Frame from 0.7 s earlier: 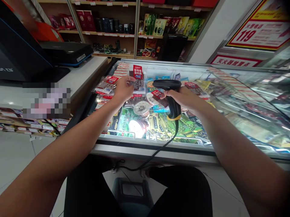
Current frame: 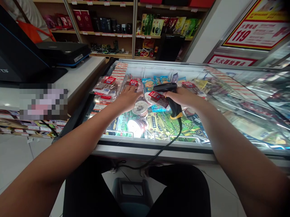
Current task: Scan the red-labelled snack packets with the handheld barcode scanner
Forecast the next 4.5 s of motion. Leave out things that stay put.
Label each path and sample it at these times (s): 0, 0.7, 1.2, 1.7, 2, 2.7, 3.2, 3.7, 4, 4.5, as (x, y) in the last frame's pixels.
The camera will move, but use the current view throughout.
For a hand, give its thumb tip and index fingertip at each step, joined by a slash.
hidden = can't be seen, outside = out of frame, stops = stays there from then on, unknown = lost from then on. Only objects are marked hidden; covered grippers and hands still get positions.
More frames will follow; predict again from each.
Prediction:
black and yellow barcode scanner: (171, 98) (170, 101) (169, 96) (169, 97) (170, 98) (179, 95) (177, 91) (172, 90) (168, 97) (168, 93)
red-labelled snack packet: (158, 99) (156, 101) (153, 96) (132, 79) (132, 80) (132, 87) (130, 87) hidden hidden hidden
red-labelled snack packet: (193, 89) (193, 89) (193, 89) (193, 89) (193, 89) (167, 95) (159, 99) (138, 76) (135, 76) (143, 80)
left hand: (134, 100)/(143, 96) (158, 109)/(156, 102) (156, 99)/(160, 93) (127, 81)/(131, 71) (128, 81)/(131, 71) (139, 98)/(143, 93) (153, 107)/(152, 92) (136, 81)/(136, 75) (131, 79)/(132, 73) (138, 82)/(135, 74)
right hand: (162, 94)/(166, 98) (161, 98)/(163, 100) (161, 90)/(157, 95) (160, 93)/(164, 97) (160, 94)/(164, 97) (170, 91)/(172, 94) (171, 85)/(169, 86) (165, 89)/(165, 89) (157, 97)/(163, 97) (161, 89)/(156, 89)

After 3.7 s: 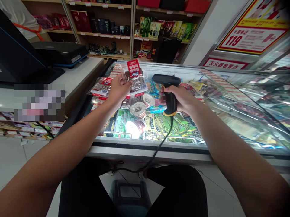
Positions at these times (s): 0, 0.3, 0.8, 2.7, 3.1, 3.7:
black and yellow barcode scanner: (169, 92) (165, 98) (165, 94) (197, 89) (188, 89) (171, 87)
red-labelled snack packet: (135, 77) (133, 78) (141, 82) (148, 93) stops
red-labelled snack packet: (193, 92) (193, 92) (193, 92) (185, 91) (173, 88) (145, 81)
left hand: (134, 82)/(134, 76) (129, 81)/(130, 75) (136, 83)/(133, 76) (143, 107)/(147, 99) (144, 106)/(147, 99) (142, 84)/(143, 81)
right hand: (162, 91)/(163, 90) (155, 98)/(160, 98) (159, 91)/(154, 90) (190, 86)/(192, 87) unknown

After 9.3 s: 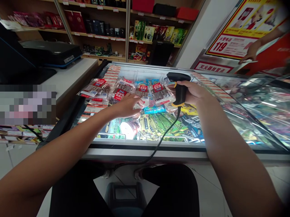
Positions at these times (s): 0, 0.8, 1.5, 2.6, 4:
black and yellow barcode scanner: (180, 87) (176, 89) (165, 91) (165, 98) (161, 102)
red-labelled snack packet: (160, 94) (159, 94) (138, 85) (130, 80) (122, 88)
left hand: (142, 110)/(143, 105) (144, 109)/(143, 104) (136, 88)/(132, 85) (126, 82)/(123, 79) (137, 86)/(124, 55)
right hand: (176, 85)/(173, 83) (171, 84)/(169, 84) (158, 89)/(157, 88) (156, 93)/(158, 95) (155, 89)/(166, 63)

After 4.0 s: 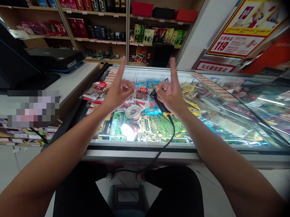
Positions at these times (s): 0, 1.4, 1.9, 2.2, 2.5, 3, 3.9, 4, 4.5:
black and yellow barcode scanner: (160, 104) (160, 104) (161, 99) (146, 95) (135, 93) (135, 92) (140, 97) stops
red-labelled snack packet: (142, 96) (142, 96) (142, 96) (142, 96) (142, 96) (144, 94) (157, 86) stops
left hand: (136, 88)/(123, 59) (121, 70)/(125, 96) (139, 92)/(136, 99) (152, 102)/(151, 96) (140, 98)/(140, 94) (140, 95)/(137, 95) (142, 85)/(142, 99) stops
right hand: (154, 91)/(164, 65) (168, 73)/(167, 94) (153, 102)/(161, 103) (142, 93)/(142, 97) (150, 93)/(150, 92) (154, 89)/(155, 91) (163, 86)/(166, 88) stops

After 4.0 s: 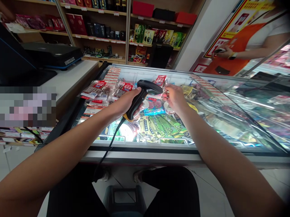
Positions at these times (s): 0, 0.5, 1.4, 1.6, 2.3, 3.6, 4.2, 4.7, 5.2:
black and yellow barcode scanner: (141, 98) (140, 97) (129, 89) (135, 94) (141, 101) (124, 85) (124, 84) (126, 86) (126, 98)
red-labelled snack packet: (158, 86) (157, 86) (164, 93) (164, 93) hidden hidden hidden hidden hidden
red-labelled snack packet: hidden hidden hidden hidden (119, 95) (136, 100) (136, 100) (135, 100) (135, 102)
red-labelled snack packet: (123, 90) (123, 90) (134, 96) (142, 100) (154, 93) (168, 92) stops
left hand: (143, 85)/(143, 99) (142, 85)/(142, 98) (132, 88)/(132, 90) (140, 93)/(139, 98) (143, 91)/(144, 103) (124, 75)/(127, 84) (124, 75)/(126, 82) (125, 77)/(129, 84) (132, 90)/(128, 103)
right hand: (163, 87)/(166, 88) (164, 86)/(166, 89) (143, 98)/(142, 102) (144, 96)/(148, 102) (161, 91)/(159, 92) (138, 105)/(141, 99) (136, 107)/(142, 99) (142, 100)/(139, 94) (144, 104)/(144, 91)

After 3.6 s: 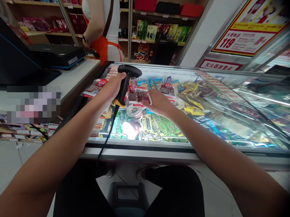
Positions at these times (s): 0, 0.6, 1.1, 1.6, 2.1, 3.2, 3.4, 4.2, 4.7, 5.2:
black and yellow barcode scanner: (125, 83) (125, 82) (126, 84) (128, 97) (126, 92) (125, 99) (125, 99) (127, 105) (129, 105) (134, 111)
red-labelled snack packet: (137, 98) (137, 98) (137, 98) (137, 100) (136, 101) (138, 102) (138, 102) (139, 102) stops
left hand: (124, 73)/(128, 82) (124, 73)/(128, 80) (126, 74)/(130, 82) (133, 88)/(130, 101) (133, 83)/(132, 92) (132, 90)/(127, 105) (133, 89)/(127, 105) (130, 92)/(128, 105) (133, 94)/(130, 107) (139, 100)/(135, 112)
right hand: (140, 103)/(143, 97) (137, 106)/(144, 97) (144, 98)/(141, 92) (146, 102)/(146, 89) (142, 104)/(138, 96) (152, 96)/(155, 101) (152, 97)/(155, 101) (151, 97)/(153, 99) stops

